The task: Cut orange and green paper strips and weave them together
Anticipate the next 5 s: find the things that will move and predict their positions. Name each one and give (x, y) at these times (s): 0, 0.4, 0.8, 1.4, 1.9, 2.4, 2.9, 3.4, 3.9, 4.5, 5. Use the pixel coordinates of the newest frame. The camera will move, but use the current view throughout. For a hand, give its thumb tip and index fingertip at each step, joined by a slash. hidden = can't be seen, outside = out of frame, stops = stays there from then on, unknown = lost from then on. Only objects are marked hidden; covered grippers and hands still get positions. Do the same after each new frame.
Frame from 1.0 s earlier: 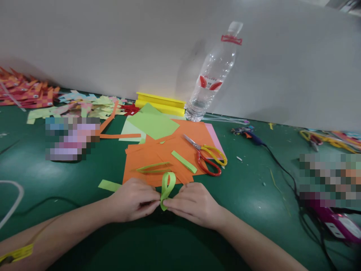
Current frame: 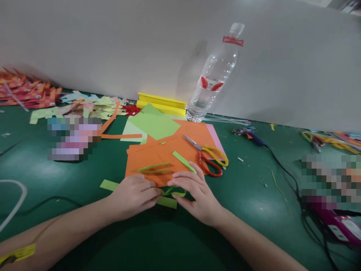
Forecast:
green paper strip: (171, 191) (168, 186) (168, 185) (168, 184) (168, 178) (168, 178) (168, 178) (168, 178) (167, 174) (168, 173) (179, 161)
left hand: (160, 194)/(161, 194) (157, 186)/(156, 186) (157, 186)/(157, 187) (156, 183)/(158, 184) (153, 178)/(155, 180) (153, 177)/(156, 180) (152, 178)/(156, 181) (152, 176)/(155, 180) (150, 173)/(152, 177) (150, 172)/(152, 176) (146, 175)/(148, 171)
right hand: (175, 194)/(170, 183) (179, 187)/(177, 185) (177, 187)/(180, 188) (177, 189)/(178, 187) (181, 179)/(178, 178) (180, 179)/(179, 177) (180, 179)/(179, 178) (180, 180)/(180, 179) (182, 177)/(182, 176) (185, 175)/(185, 176) (190, 168)/(191, 165)

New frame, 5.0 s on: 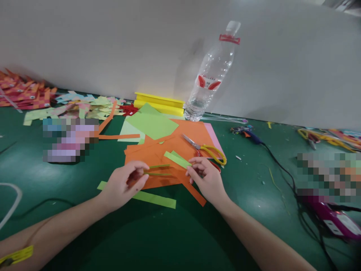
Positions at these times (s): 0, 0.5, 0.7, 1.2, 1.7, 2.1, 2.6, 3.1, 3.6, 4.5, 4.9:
green paper strip: (177, 160) (187, 161) stops
folded green paper strip: (157, 170) (157, 170) (156, 170) (159, 180) (160, 180) (160, 180) (161, 179) (161, 180) (160, 180) (163, 178) (163, 178)
orange paper strip: (191, 189) (191, 189) (191, 189) hidden hidden hidden (184, 178) (200, 191) (194, 195) (178, 212) (170, 213)
left hand: (144, 175)/(146, 171) (148, 177)/(155, 174) (146, 176)/(155, 167) (153, 184)/(153, 183) (153, 183)/(154, 186) (152, 183)/(154, 186) (153, 183)/(155, 186) (153, 184)/(155, 187) (153, 184)/(157, 186) (153, 214)/(177, 204) (154, 213)/(176, 205)
right hand: (188, 167)/(190, 165) (198, 164)/(191, 162) (188, 175)/(183, 171) (179, 182)/(176, 171) (180, 181)/(177, 174) (181, 179)/(176, 173) (182, 177)/(177, 173) (191, 169)/(191, 163) (190, 172)/(189, 176) (178, 197)/(170, 198) (177, 199)/(172, 199)

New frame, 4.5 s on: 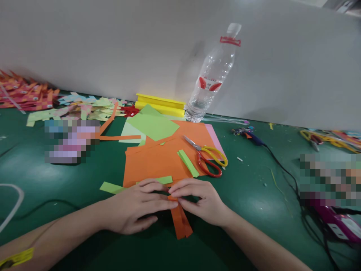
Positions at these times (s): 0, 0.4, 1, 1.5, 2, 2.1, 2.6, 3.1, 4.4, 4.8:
orange paper strip: (179, 215) (171, 215) (156, 217) (163, 206) (163, 202) (162, 202) (162, 189) (165, 185) stops
left hand: (154, 216)/(178, 206) (155, 215)/(177, 207) (153, 207)/(173, 205) (150, 189)/(165, 184) (153, 183)/(161, 180) (152, 181)/(157, 182) (146, 180)/(157, 186) (155, 186)/(156, 186) (155, 185)/(153, 187) (156, 185)/(153, 186)
right hand: (179, 199)/(171, 200) (178, 201)/(173, 201) (177, 202)/(166, 202) (180, 198)/(174, 197) (178, 195)/(175, 190) (178, 194)/(175, 188) (177, 194)/(179, 189) (175, 195)/(177, 185) (176, 188)/(177, 189) (176, 187)/(177, 188)

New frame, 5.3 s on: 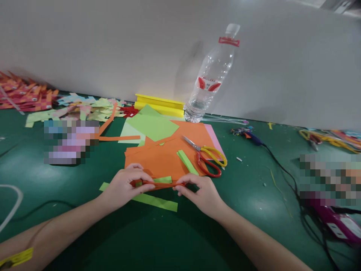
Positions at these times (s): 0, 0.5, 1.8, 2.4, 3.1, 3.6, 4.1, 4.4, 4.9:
orange paper strip: (164, 185) (165, 175) (164, 182) (164, 189) (165, 190) (161, 186) (163, 193) stops
left hand: (155, 185)/(152, 187) (152, 186)/(152, 185) (152, 180)/(153, 182) (154, 186)/(156, 187) (154, 187)/(160, 188) (145, 171)/(149, 172) (133, 157)/(135, 151) (135, 160)/(139, 155) (135, 161)/(139, 154)
right hand: (176, 187)/(177, 189) (180, 180)/(181, 180) (178, 184)/(177, 187) (176, 188)/(173, 191) (176, 191)/(172, 188) (178, 185)/(175, 185) (180, 185)/(175, 186) (180, 186)/(176, 188) (180, 187)/(174, 189)

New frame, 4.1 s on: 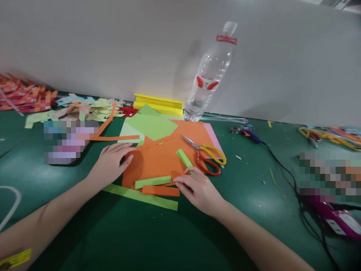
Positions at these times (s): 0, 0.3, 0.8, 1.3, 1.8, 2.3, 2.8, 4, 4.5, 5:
orange paper strip: (151, 146) (152, 145) (152, 141) (156, 155) (172, 165) (189, 170) (175, 193) (167, 168) (171, 183) (167, 185)
left hand: (132, 156)/(134, 150) (134, 159)/(138, 154) (134, 160)/(138, 153) (137, 165)/(146, 161) (145, 178)/(158, 172) (151, 186)/(164, 180) (157, 198)/(169, 190) (149, 176)/(149, 176) (152, 187)/(162, 186) (153, 186)/(159, 180)
right hand: (179, 183)/(174, 184) (179, 184)/(175, 186) (179, 185)/(173, 187) (180, 186)/(172, 178) (179, 190)/(169, 172) (180, 185)/(176, 161) (177, 189)/(167, 169) (178, 188)/(166, 176) (174, 194)/(171, 170) (176, 183)/(176, 177)

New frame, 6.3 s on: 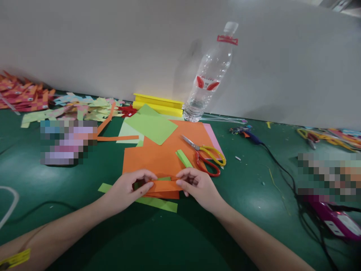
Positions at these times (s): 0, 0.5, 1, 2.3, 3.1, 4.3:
left hand: (153, 183)/(155, 182) (152, 182)/(153, 181) (152, 183)/(154, 174) (154, 186)/(155, 184) (154, 185)/(155, 181) (155, 185)/(154, 185)
right hand: (176, 182)/(177, 179) (176, 187)/(174, 179) (175, 185)/(179, 191) (174, 189)/(183, 191) (174, 188)/(183, 191) (174, 186)/(178, 190)

